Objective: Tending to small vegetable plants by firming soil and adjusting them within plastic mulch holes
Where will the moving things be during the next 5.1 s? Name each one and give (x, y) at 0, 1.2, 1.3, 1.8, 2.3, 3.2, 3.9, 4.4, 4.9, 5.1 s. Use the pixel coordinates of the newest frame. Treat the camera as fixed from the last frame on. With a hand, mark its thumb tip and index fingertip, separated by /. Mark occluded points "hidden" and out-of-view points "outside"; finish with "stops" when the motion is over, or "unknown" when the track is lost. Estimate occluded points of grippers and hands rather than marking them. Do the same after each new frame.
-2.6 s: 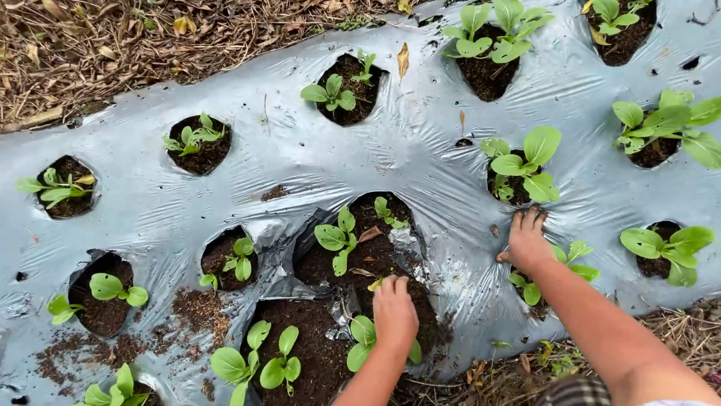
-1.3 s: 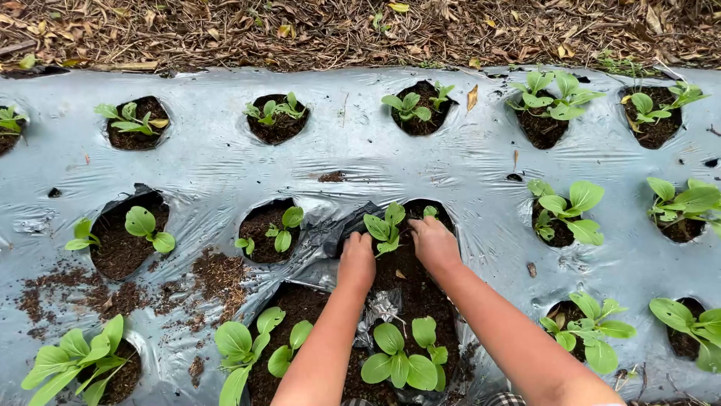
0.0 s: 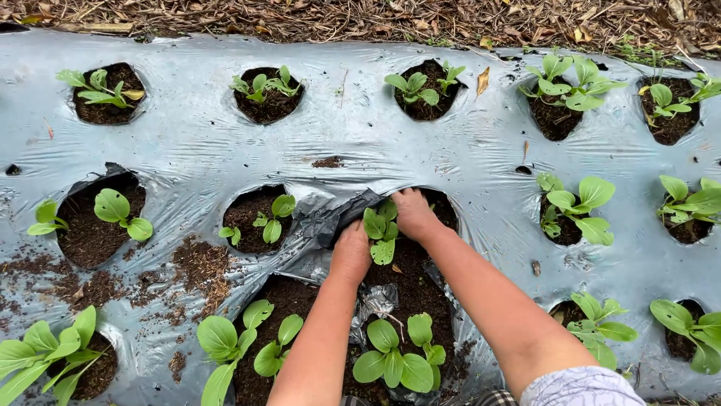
left hand: (372, 243)/(368, 224) (369, 257)/(366, 247) (373, 261)/(367, 247) (366, 267)/(353, 232) (343, 278)/(346, 252) (341, 268)/(350, 248) (371, 271)/(365, 246) (548, 347)/(525, 277) (533, 344)/(516, 271) (535, 342)/(522, 270)
right hand: (407, 212)/(393, 200) (446, 257)/(446, 241) (428, 264)/(422, 245) (422, 271)/(421, 241) (367, 274)/(369, 248) (365, 273)/(358, 261) (579, 381)/(579, 369) (557, 354)/(573, 348) (637, 340)/(653, 307) (625, 343)/(641, 309)

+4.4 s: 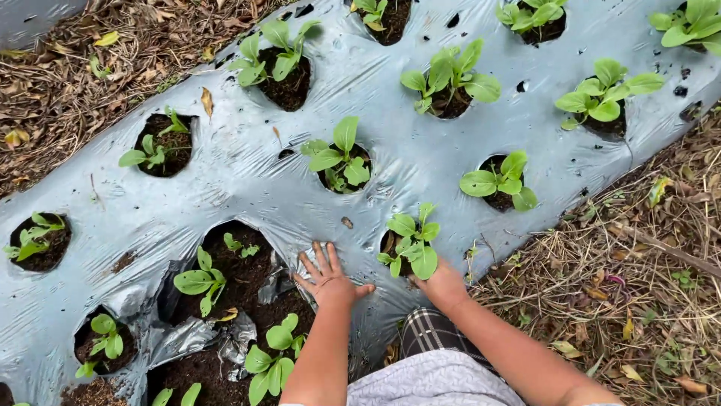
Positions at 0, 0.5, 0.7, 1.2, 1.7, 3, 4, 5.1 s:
left hand: (371, 289)/(328, 245) (374, 287)/(332, 239) (372, 286)/(334, 235) (313, 284)/(327, 253) (392, 269)/(382, 281) (423, 317)/(423, 314) (413, 286)/(424, 265) (382, 260)/(385, 236)
right hand: (410, 276)/(424, 261) (460, 225)/(459, 190) (461, 229)/(461, 193) (457, 233)/(460, 193) (455, 228)/(455, 200) (430, 264)/(419, 255) (422, 239)/(407, 239) (394, 234)/(408, 237)

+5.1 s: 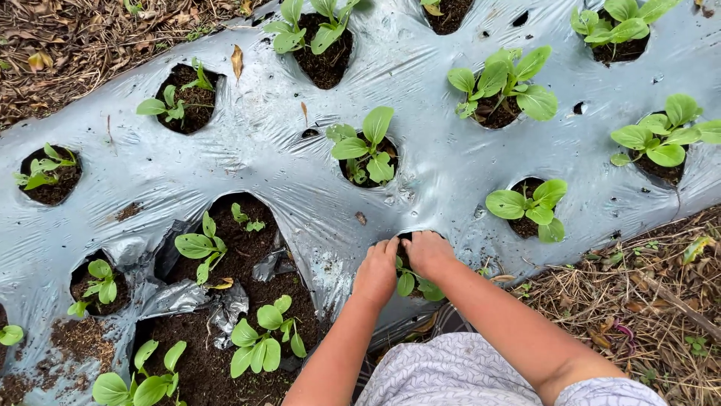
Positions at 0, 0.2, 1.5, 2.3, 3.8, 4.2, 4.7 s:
dry brown leaf scraps: hidden hidden hidden hidden (354, 182) (367, 203) (367, 203)
left hand: (385, 262)/(394, 238) (390, 265)/(398, 242) (350, 184)/(326, 160) (327, 178)/(327, 164) (348, 180)/(349, 164) (337, 180)/(345, 158) (341, 177)/(341, 151)
right hand: (404, 238)/(417, 244) (415, 238)/(429, 245) (397, 174)/(398, 164) (356, 186)/(350, 165) (389, 165)/(380, 149) (363, 148)/(350, 132) (368, 149)/(377, 145)

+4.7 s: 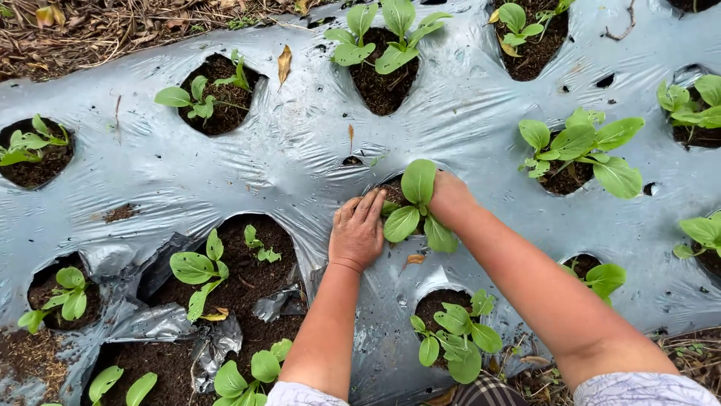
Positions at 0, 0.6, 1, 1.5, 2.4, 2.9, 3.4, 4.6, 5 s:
left hand: (377, 219)/(385, 191) (394, 233)/(378, 201) (389, 225)/(382, 218) (391, 245)/(391, 233) (396, 284)/(389, 258) (399, 279)/(391, 253) (395, 280)/(384, 257) (399, 273)/(389, 249) (427, 281)/(382, 240)
right hand: (411, 191)/(420, 187) (416, 217)/(426, 209) (416, 247)/(429, 226) (414, 251)/(430, 225) (415, 252)/(429, 225) (434, 238)/(431, 241) (490, 234)/(489, 201) (481, 222)/(483, 190) (484, 237)/(489, 205)

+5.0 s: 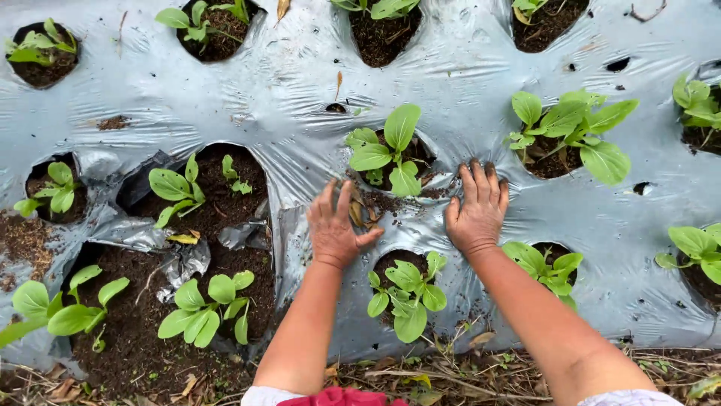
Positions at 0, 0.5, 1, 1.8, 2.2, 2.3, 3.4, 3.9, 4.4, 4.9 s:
left hand: (382, 229)/(347, 182) (336, 274)/(335, 271) (382, 323)/(373, 317) (488, 324)/(493, 305) (518, 312)/(528, 283) (510, 298)/(512, 272) (524, 296)/(514, 285) (527, 310)/(530, 281) (516, 312)/(522, 282) (495, 292)/(505, 259)
right hand: (453, 201)/(461, 166) (452, 251)/(437, 238) (416, 350)/(407, 333) (574, 271)/(560, 264) (530, 245)/(524, 240) (526, 247)/(521, 242) (542, 275)/(544, 272) (558, 281)/(555, 281) (540, 268)/(532, 248) (534, 267)/(524, 266)

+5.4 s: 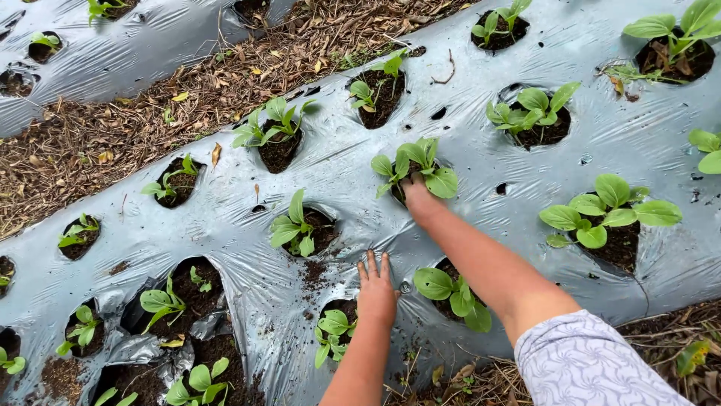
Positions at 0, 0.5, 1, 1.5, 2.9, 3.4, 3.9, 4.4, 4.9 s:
wilted leaf stalk: hidden hidden (385, 273) hidden (412, 339) hidden hidden hidden hidden
left hand: (398, 294)/(384, 255) (396, 293)/(381, 252) (307, 347)/(308, 328) (328, 319)/(331, 304) (320, 314)/(328, 302) (327, 323)/(326, 316) (328, 344)/(322, 317) (316, 334)/(327, 310) (315, 329)/(323, 320)
right hand: (409, 203)/(406, 187) (429, 193)/(435, 184) (396, 276)/(394, 269) (469, 264)/(470, 260) (429, 346)/(426, 339) (363, 314)/(364, 301) (366, 353)/(375, 350) (346, 335)/(362, 335) (341, 353)/(357, 341)

